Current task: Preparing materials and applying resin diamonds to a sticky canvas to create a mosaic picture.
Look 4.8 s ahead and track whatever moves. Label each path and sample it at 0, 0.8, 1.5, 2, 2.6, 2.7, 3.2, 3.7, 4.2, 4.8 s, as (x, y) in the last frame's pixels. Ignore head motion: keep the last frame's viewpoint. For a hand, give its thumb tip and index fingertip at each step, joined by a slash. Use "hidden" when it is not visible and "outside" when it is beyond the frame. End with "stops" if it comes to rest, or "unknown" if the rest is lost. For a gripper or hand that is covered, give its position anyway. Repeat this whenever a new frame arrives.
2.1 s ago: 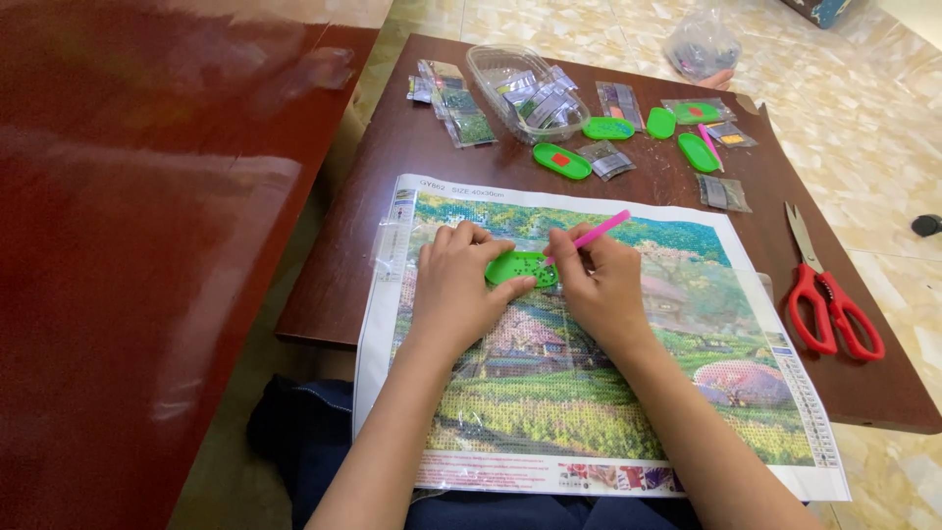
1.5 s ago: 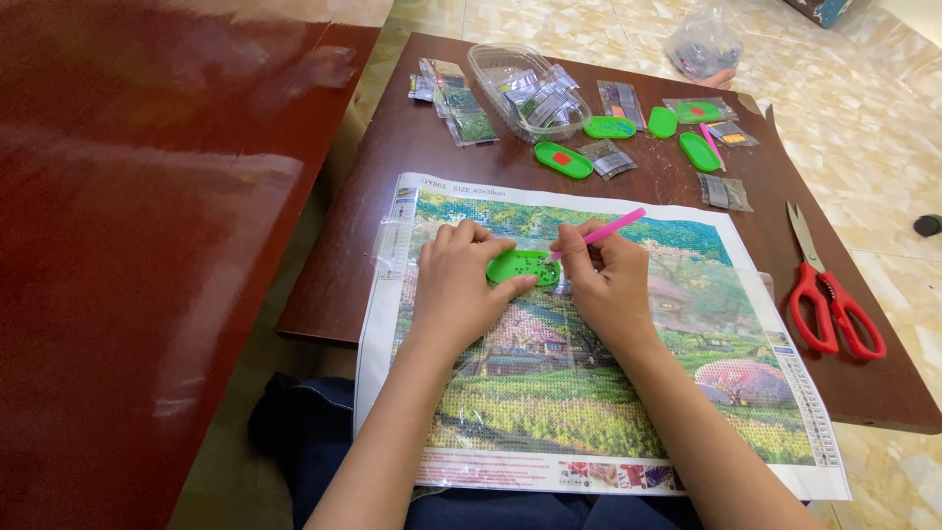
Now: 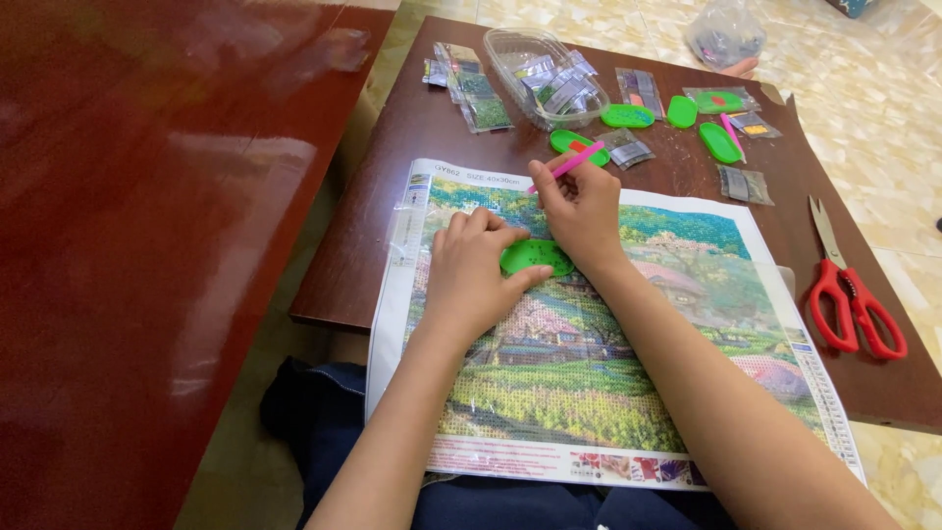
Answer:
pink diamond applicator pen: (567, 165) (598, 219) (596, 188) (590, 207) (597, 172) (568, 154) (545, 153) (541, 153) (542, 153) (538, 202)
right hand: (536, 162)/(537, 181) (565, 210)/(562, 236) (563, 181)/(561, 213) (557, 201)/(558, 230) (562, 164)/(557, 193) (539, 147)/(537, 173) (517, 151)/(520, 173) (511, 154)/(518, 174) (510, 154)/(517, 174) (509, 189)/(506, 196)

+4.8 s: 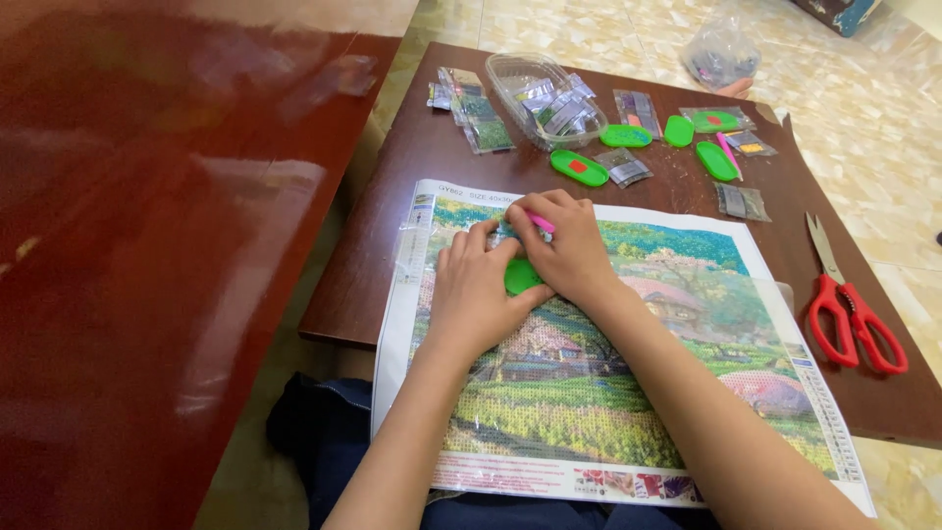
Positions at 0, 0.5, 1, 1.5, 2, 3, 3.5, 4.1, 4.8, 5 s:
pink diamond applicator pen: (539, 222) (540, 218) (545, 223) (598, 212) (611, 242) (598, 249) (594, 253) (596, 252) (520, 174) (500, 175)
right hand: (511, 209)/(508, 216) (514, 205)/(519, 222) (521, 208)/(521, 218) (567, 198)/(550, 190) (579, 233)/(570, 247) (569, 245)/(561, 262) (562, 250)/(555, 265) (565, 249)/(559, 265) (492, 169)/(489, 188) (473, 171)/(473, 188)

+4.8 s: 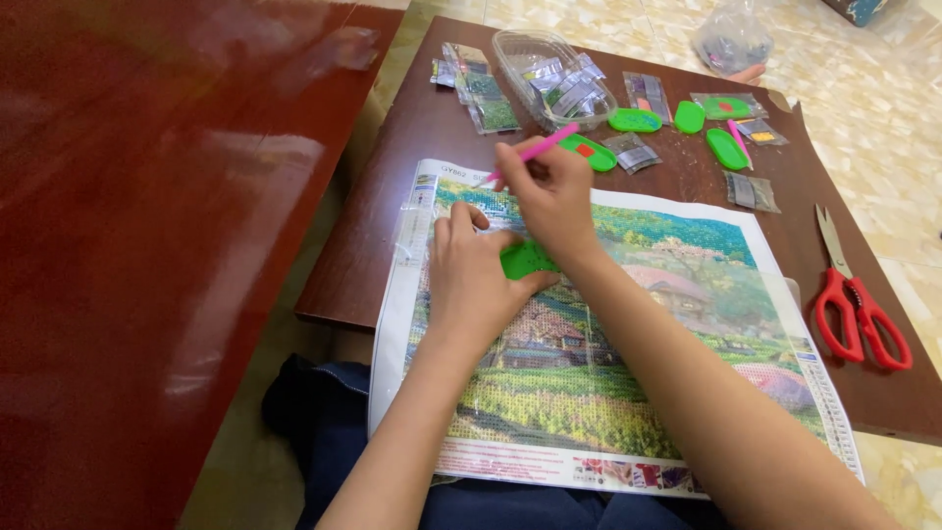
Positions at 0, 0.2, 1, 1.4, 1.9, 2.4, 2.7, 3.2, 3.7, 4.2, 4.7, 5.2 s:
pink diamond applicator pen: (528, 153) (508, 154) (493, 159) (496, 158) (492, 159) (491, 156) (493, 158) (422, 179) (392, 187) (514, 166) (595, 169) (678, 236)
green tray with dark diamonds: (528, 259) (524, 260) (515, 266) (515, 266) (514, 266) (513, 266) (514, 266) (512, 266) (504, 265) (528, 259) (530, 260) (536, 262)
left hand: (553, 280)/(521, 250) (548, 275)/(518, 255) (536, 273)/(508, 270) (534, 275)/(506, 270) (535, 275)/(506, 270) (533, 272)/(506, 270) (536, 273)/(508, 267) (533, 285)/(499, 257) (513, 278)/(497, 256) (544, 276)/(513, 249) (549, 279)/(512, 246) (536, 247)/(489, 207)
right hand: (499, 147)/(495, 167) (479, 150)/(478, 167) (463, 158)/(468, 182) (467, 158)/(470, 184) (464, 161)/(471, 184) (464, 158)/(469, 180) (465, 158)/(470, 182) (390, 210)/(392, 198) (364, 242)/(373, 199) (464, 185)/(477, 168) (563, 156)/(541, 149) (650, 217)/(628, 212)

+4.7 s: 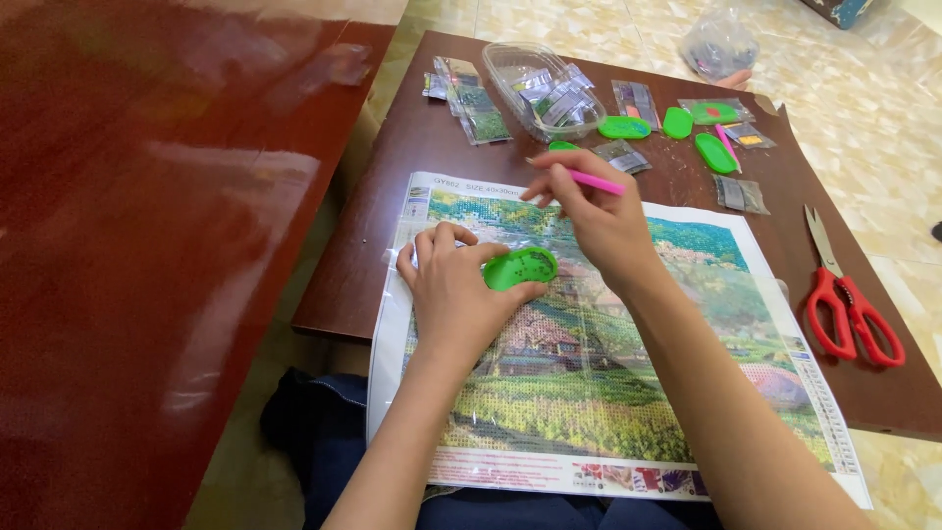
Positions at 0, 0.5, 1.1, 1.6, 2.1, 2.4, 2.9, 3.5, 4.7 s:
pink diamond applicator pen: (583, 178) (667, 241) (667, 240) (665, 242) (665, 241) (663, 242) (660, 240) (621, 230) (658, 234)
left hand: (542, 287)/(505, 255) (528, 256)/(480, 218) (374, 275)/(349, 220) (382, 260)/(361, 199) (438, 256)/(451, 243) (449, 268)/(474, 266) (444, 254)/(465, 253) (512, 139)/(503, 116) (549, 104)/(549, 77)
right hand: (552, 167)/(530, 160) (638, 223)/(618, 219) (640, 223)/(623, 221) (638, 226)/(619, 224) (637, 225)/(618, 224) (635, 226)/(618, 225) (630, 225)/(614, 224) (594, 215)/(580, 215) (626, 221)/(615, 217)

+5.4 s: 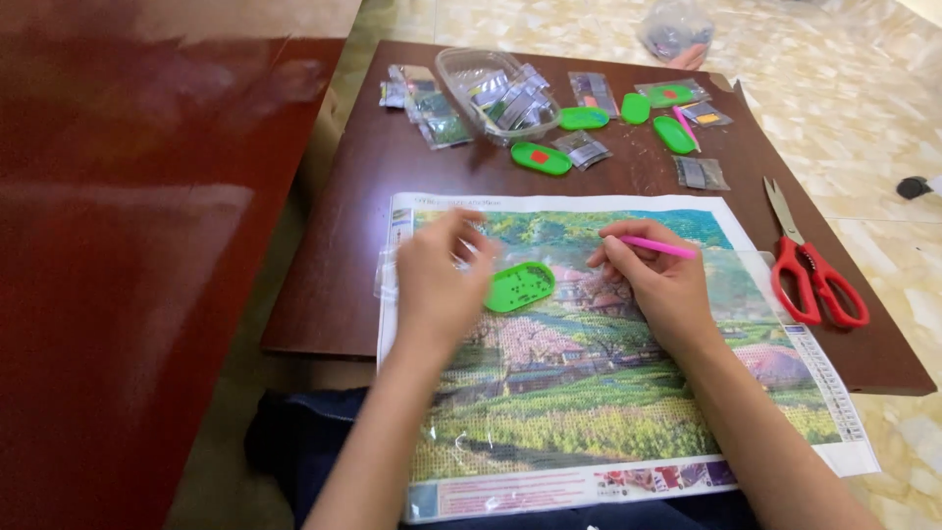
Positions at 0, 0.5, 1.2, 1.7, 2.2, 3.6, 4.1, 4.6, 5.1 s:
pink diamond applicator pen: (649, 244) (636, 256) (506, 223) (504, 226) (512, 223) (460, 203) (497, 231) (488, 235) (450, 203)
green tray with dark diamonds: (518, 287) (470, 274) (445, 277) (440, 278) (439, 280) (428, 283) (436, 283) (434, 282) (427, 282)
left hand: (495, 250)/(490, 224) (486, 286)/(456, 259) (468, 291)/(439, 256) (464, 292)/(437, 256) (465, 293)/(436, 258) stops
right hand: (602, 241)/(597, 232) (595, 252)/(587, 245) (474, 222)/(466, 234) (476, 227)/(474, 253) (485, 218)/(475, 242) (429, 207)/(434, 223) (466, 228)/(466, 252) (457, 237)/(459, 255) (420, 202)/(423, 222)

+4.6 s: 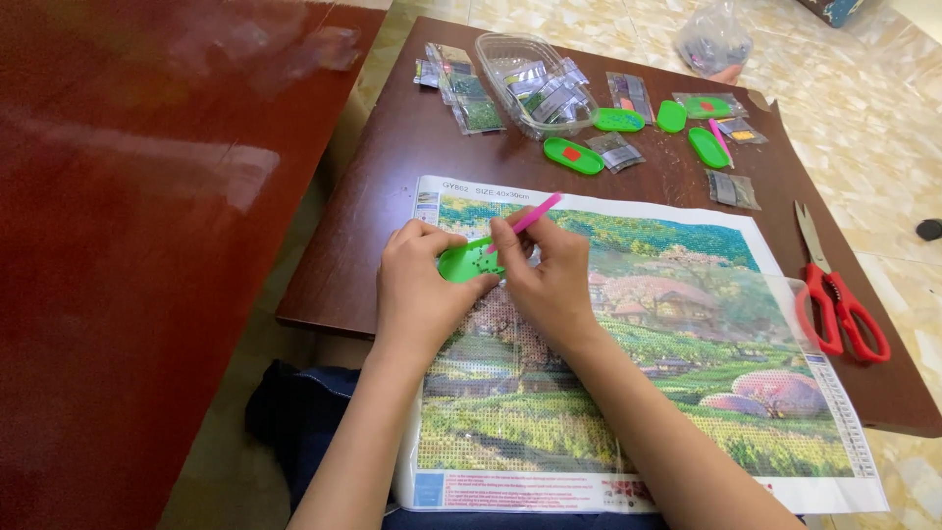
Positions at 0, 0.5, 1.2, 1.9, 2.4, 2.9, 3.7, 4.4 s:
pink diamond applicator pen: (525, 221) (488, 184) (512, 189) (519, 223) (501, 186) (488, 187) (525, 216) (527, 205)
right hand: (494, 219)/(492, 238) (457, 180)/(457, 201) (484, 183)/(475, 205) (486, 220)/(484, 240) (471, 180)/(466, 202) (457, 186)/(459, 206) (492, 212)/(490, 238) (494, 200)/(490, 225)

